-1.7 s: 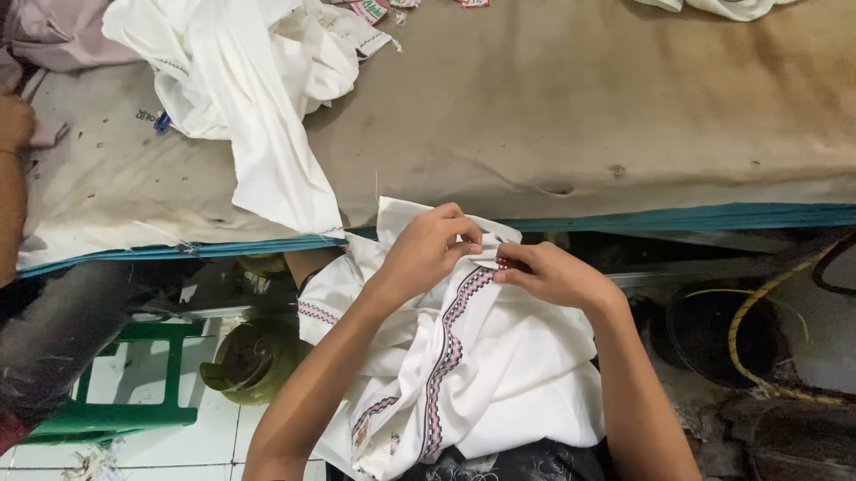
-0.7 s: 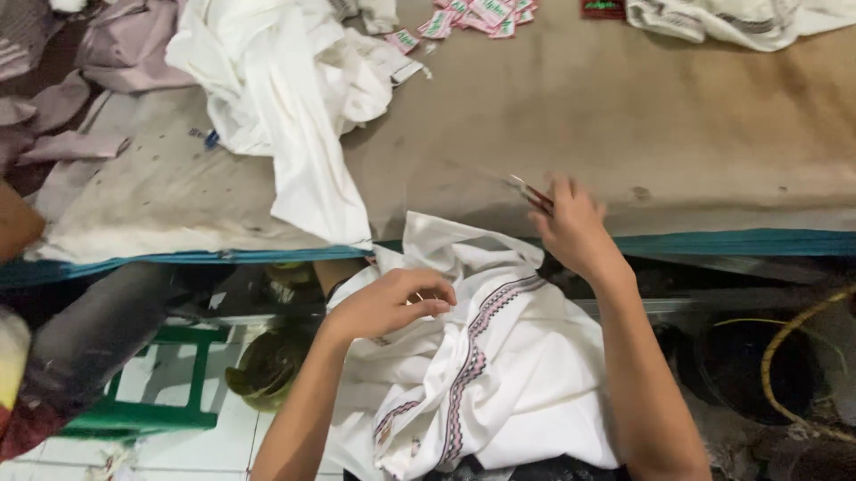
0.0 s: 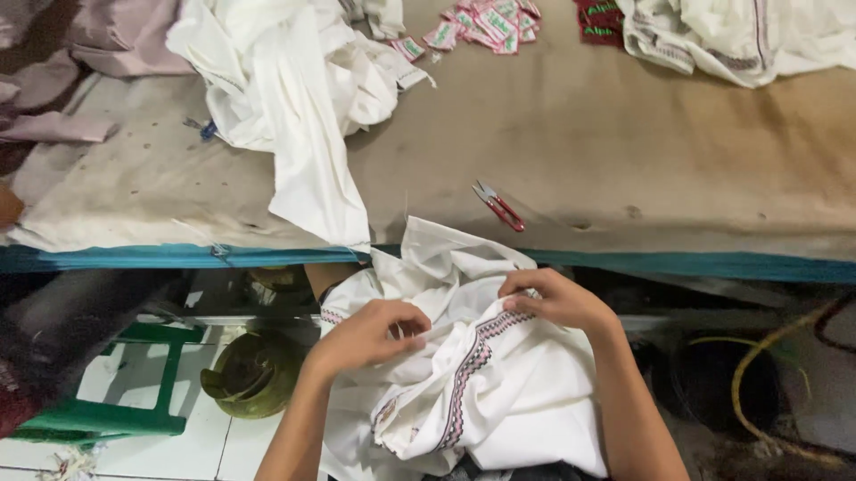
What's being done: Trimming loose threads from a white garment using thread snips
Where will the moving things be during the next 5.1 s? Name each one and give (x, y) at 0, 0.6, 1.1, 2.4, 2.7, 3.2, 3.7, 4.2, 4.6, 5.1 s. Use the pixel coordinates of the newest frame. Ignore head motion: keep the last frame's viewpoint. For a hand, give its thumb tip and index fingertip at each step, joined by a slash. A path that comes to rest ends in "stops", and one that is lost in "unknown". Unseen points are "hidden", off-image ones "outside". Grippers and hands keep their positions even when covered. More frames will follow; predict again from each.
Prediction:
white garment with embroidered trim: (465, 363) (477, 337) (478, 356) (468, 360) (470, 355) (469, 356) (465, 357) (462, 355) (457, 371) (466, 367)
left hand: (424, 344)/(427, 333) (400, 327)/(416, 327) (343, 323)/(352, 334) (481, 349)/(479, 363) (480, 357)/(487, 355) (493, 346)/(492, 344) (471, 318)/(476, 322) (464, 321)/(470, 322) (462, 344)/(461, 338) (431, 320)/(438, 320)
right hand: (504, 307)/(499, 304) (543, 284)/(536, 289) (609, 393)/(581, 352) (486, 362)/(490, 363) (488, 354)/(485, 370) (491, 353)/(490, 373) (494, 328)/(485, 337) (500, 318)/(476, 329) (491, 321)/(476, 314) (517, 315)/(512, 309)

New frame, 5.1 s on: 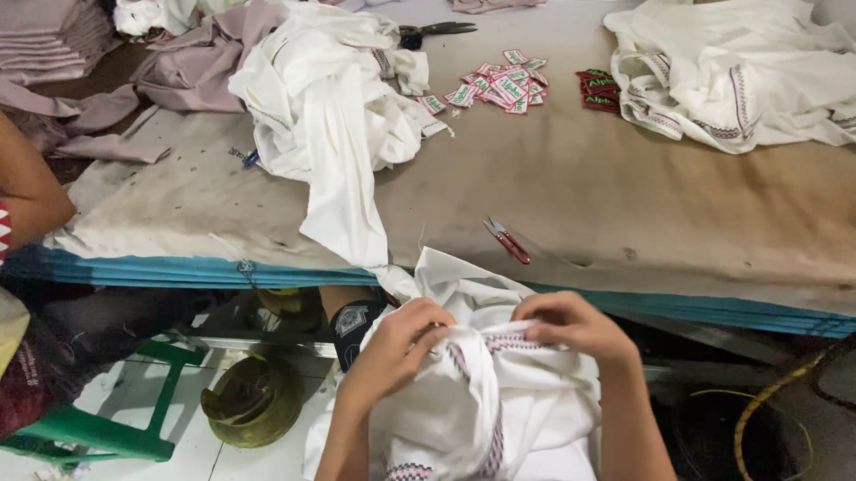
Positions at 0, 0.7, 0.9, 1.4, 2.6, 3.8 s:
white garment with embroidered trim: (475, 381) (493, 349) (487, 344) (475, 348) (462, 365) (473, 370)
left hand: (446, 332)/(452, 333) (415, 318)/(421, 316) (387, 298)/(410, 289) (469, 321)/(469, 331) (462, 322)/(460, 323) (477, 326)/(486, 310)
right hand: (523, 336)/(519, 331) (580, 302)/(567, 298) (576, 302)/(548, 291) (489, 322)/(478, 329) (488, 325)/(475, 328) (504, 304)/(496, 309)

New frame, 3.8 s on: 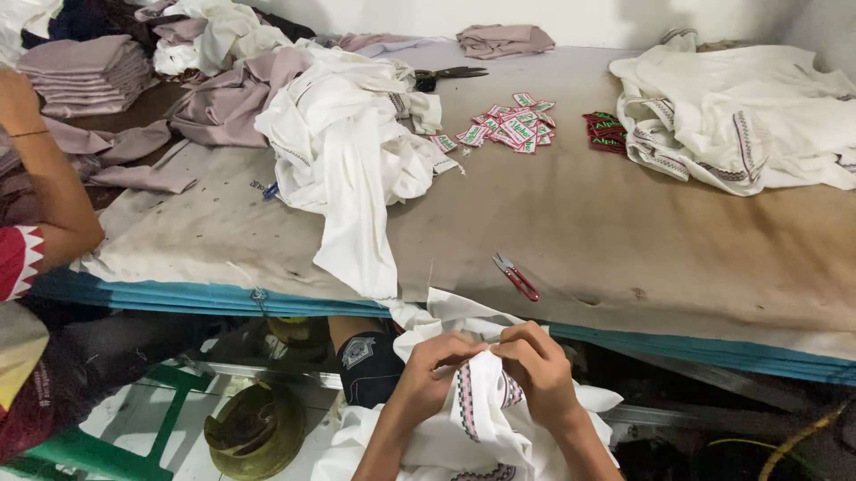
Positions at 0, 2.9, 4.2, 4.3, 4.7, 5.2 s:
white garment with embroidered trim: (475, 412) (478, 349) (509, 376) (510, 376) (506, 383) (492, 387)
left hand: (480, 366)/(489, 350) (400, 349)/(414, 351) (469, 360)/(462, 359) (464, 359)/(458, 358) (467, 369)/(453, 364) (471, 362)/(462, 360)
right hand: (507, 344)/(499, 349) (560, 367)/(543, 362) (480, 352)/(478, 353) (478, 350)/(477, 353) (474, 355)/(473, 360) (476, 351)/(481, 361)

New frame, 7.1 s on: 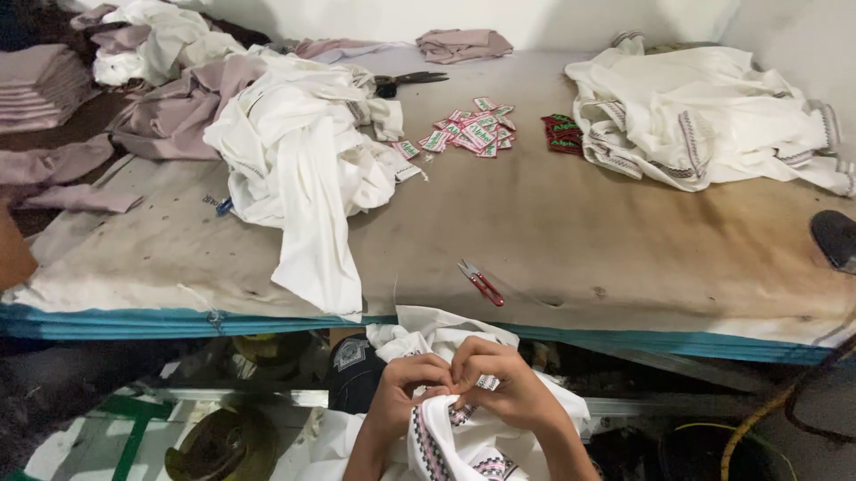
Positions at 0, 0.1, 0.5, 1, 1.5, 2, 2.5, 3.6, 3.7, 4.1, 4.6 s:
white garment with embroidered trim: (457, 417) (454, 417) (449, 414) (452, 414) (445, 405) (441, 397) (443, 404) (453, 404) stops
left hand: (453, 389)/(453, 392) (455, 389)/(454, 394) (447, 378)/(445, 384) (448, 375)/(440, 370) (443, 378)/(448, 369) (449, 371)/(435, 372) (441, 374)/(443, 360) (446, 372)/(434, 368) (446, 372)/(435, 369) stops
right hand: (448, 394)/(464, 397) (448, 396)/(467, 396) (440, 378)/(454, 384) (450, 367)/(452, 370) (460, 376)/(447, 367) (454, 374)/(459, 379) (452, 369)/(454, 375) (451, 370)/(466, 374) (457, 376)/(467, 381) (460, 378)/(448, 372) (457, 376)/(453, 376)

